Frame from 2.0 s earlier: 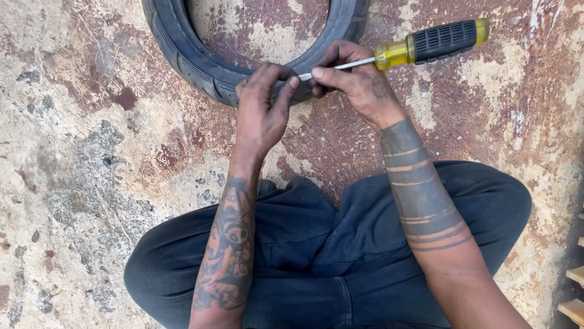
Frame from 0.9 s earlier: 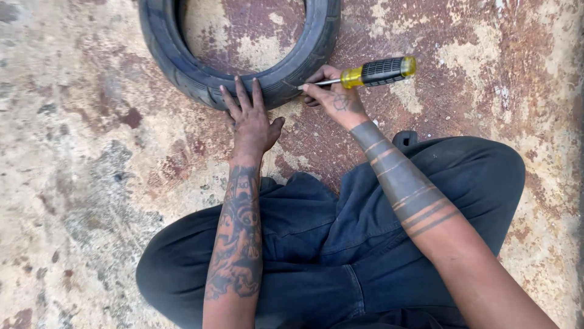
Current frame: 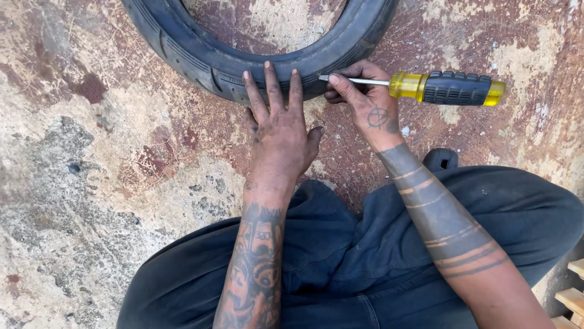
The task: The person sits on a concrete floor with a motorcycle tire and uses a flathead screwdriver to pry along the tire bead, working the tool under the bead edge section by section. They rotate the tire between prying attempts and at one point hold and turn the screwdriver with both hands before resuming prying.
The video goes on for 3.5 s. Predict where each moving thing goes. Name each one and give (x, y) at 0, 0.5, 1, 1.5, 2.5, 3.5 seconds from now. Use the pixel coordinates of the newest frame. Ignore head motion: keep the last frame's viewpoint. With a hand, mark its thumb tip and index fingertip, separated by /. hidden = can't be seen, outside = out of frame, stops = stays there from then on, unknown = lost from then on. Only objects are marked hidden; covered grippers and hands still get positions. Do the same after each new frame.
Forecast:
black motorcycle tire: (260, 27) (260, 28) (263, 31) (263, 35) stops
yellow and black flathead screwdriver: (412, 86) (408, 98) (389, 124) (380, 131) (383, 129) (377, 129)
right hand: (334, 78)/(338, 77) (332, 87)/(334, 87) (329, 91)/(332, 87) (327, 93)/(330, 92) (325, 92)/(330, 93) (319, 91)/(325, 94)

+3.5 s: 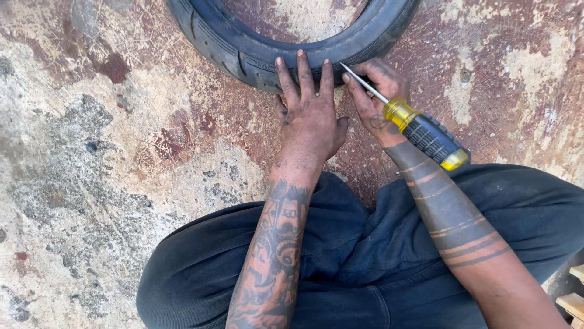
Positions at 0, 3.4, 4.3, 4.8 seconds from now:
black motorcycle tire: (292, 23) outside (296, 19) outside
yellow and black flathead screwdriver: (402, 115) (324, 96) (306, 122) (533, 67)
left hand: (342, 120)/(328, 64) (280, 120)/(262, 78) (299, 115)/(286, 94) (256, 128)/(231, 70)
right hand: (347, 76)/(352, 79) (334, 131)/(330, 126) (331, 163)/(327, 151) (492, 88)/(491, 84)

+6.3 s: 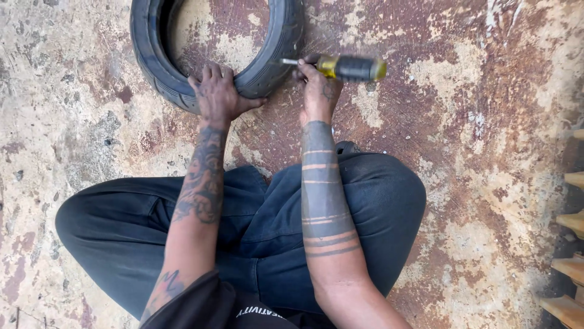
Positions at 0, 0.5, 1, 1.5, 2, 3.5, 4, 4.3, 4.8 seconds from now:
black motorcycle tire: (217, 35) (208, 37) (189, 21) (180, 21) (185, 18) (189, 19) (191, 17) stops
yellow and black flathead screwdriver: (331, 67) (324, 82) (300, 60) (301, 70) (307, 70) (310, 73) (306, 75) (310, 68) (307, 62)
left hand: (268, 104)/(229, 74) (263, 109)/(244, 80) (241, 108)/(232, 73) (238, 107)/(228, 72) (238, 108)/(229, 71) (241, 108)/(231, 70) stops
right hand: (303, 66)/(309, 61) (303, 76)/(307, 72) (275, 56)/(280, 59) (274, 65)/(279, 66) (275, 65)/(277, 67) (280, 71)/(283, 68) (273, 70)/(274, 68) (274, 68)/(277, 64) (268, 65)/(271, 62)

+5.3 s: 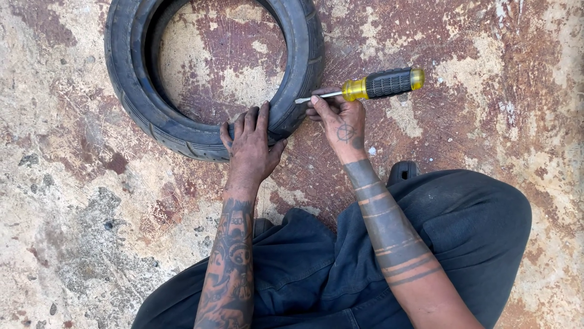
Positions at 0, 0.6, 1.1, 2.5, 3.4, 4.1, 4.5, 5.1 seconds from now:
black motorcycle tire: (214, 58) (215, 55) (215, 56) (214, 55) (212, 49) (213, 72) (224, 111) (237, 80)
yellow and black flathead screwdriver: (359, 90) (354, 95) (350, 108) (360, 102) (359, 107) (351, 106) (360, 124) (560, 171)
left hand: (284, 145)/(265, 105) (285, 142)/(265, 103) (284, 144)/(265, 104) (283, 142)/(264, 102) (283, 136)/(264, 98) (285, 132)/(283, 128) (287, 146)/(288, 156) (277, 143)/(265, 131)
right hand: (315, 98)/(314, 96) (311, 99)/(313, 96) (309, 103)/(316, 101) (315, 96)/(321, 102) (311, 94)/(312, 97) (293, 116)/(296, 118) (298, 141)/(300, 136) (497, 201)/(440, 209)

